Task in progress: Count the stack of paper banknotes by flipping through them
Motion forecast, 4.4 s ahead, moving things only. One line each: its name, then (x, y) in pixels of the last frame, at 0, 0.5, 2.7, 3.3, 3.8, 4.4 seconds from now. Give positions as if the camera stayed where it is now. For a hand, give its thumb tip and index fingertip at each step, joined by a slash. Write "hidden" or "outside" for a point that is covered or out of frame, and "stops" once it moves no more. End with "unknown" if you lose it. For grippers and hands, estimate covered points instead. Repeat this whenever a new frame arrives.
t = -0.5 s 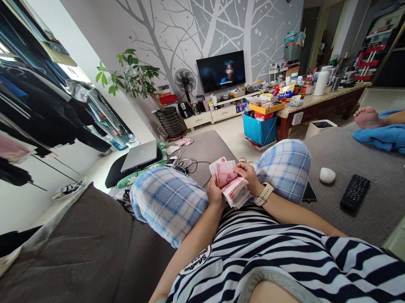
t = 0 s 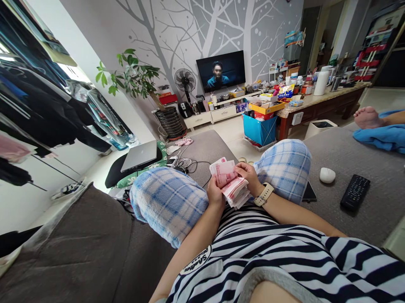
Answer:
stack of paper banknotes: (230, 183) (229, 183) (212, 176) (226, 187) (213, 183) (213, 179)
right hand: (234, 168)/(236, 172) (236, 163)/(235, 173) (220, 183)/(213, 175) (224, 178)/(223, 177) (225, 186)/(225, 178) (228, 197)/(223, 189)

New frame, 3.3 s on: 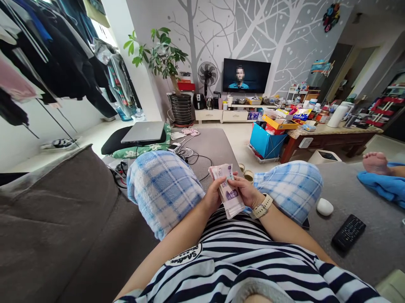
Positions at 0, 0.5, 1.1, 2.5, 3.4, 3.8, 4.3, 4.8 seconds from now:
stack of paper banknotes: (227, 190) (214, 182) (216, 178) (215, 184) (211, 184) (212, 184) (226, 193) (233, 182)
left hand: (227, 177)/(231, 167) (212, 177)/(204, 158) (212, 174)/(218, 160) (217, 184)/(222, 173) (215, 183)/(220, 172) (214, 183)/(220, 172) (229, 197)/(232, 178) (227, 180)/(225, 177)
right hand: (228, 180)/(226, 179) (226, 188)/(227, 181) (228, 201)/(224, 191) (224, 205)/(224, 193) (220, 210)/(222, 191) (220, 210)/(221, 185) (229, 177)/(225, 181) (240, 173)/(236, 176)

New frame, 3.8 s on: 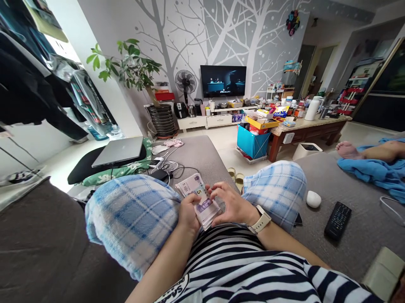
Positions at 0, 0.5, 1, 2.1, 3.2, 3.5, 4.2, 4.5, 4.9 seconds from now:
stack of paper banknotes: (199, 199) (216, 205) (222, 192) (223, 187) (216, 190) (215, 191) (215, 190) (217, 196) (219, 197)
left hand: (202, 198)/(207, 184) (219, 210)/(221, 188) (215, 192)/(213, 188) (221, 191)/(224, 191) (213, 190)/(218, 189) (210, 191)/(216, 188) (212, 192)/(217, 188) (214, 190)/(218, 187) (217, 192)/(218, 188)
right hand: (210, 227)/(209, 198) (216, 189)/(213, 193) (227, 182)/(224, 185) (229, 180)/(222, 183) (226, 183)/(229, 188) (226, 184)/(227, 188) (225, 184)/(226, 189) (228, 182)/(226, 190) (225, 184)/(229, 185)

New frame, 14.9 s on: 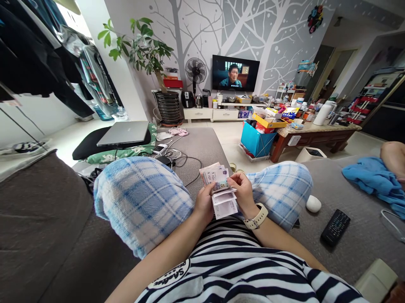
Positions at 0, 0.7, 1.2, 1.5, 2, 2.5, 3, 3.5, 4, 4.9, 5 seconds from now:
right hand: (228, 178)/(231, 180) (228, 178)/(230, 184) (229, 177)/(229, 183) (220, 187)/(225, 170) (220, 184)/(225, 171) (225, 180)/(229, 185) (224, 181)/(227, 185) (225, 181)/(227, 185) (226, 180)/(227, 185) (225, 179)/(230, 182) (226, 178)/(230, 183)

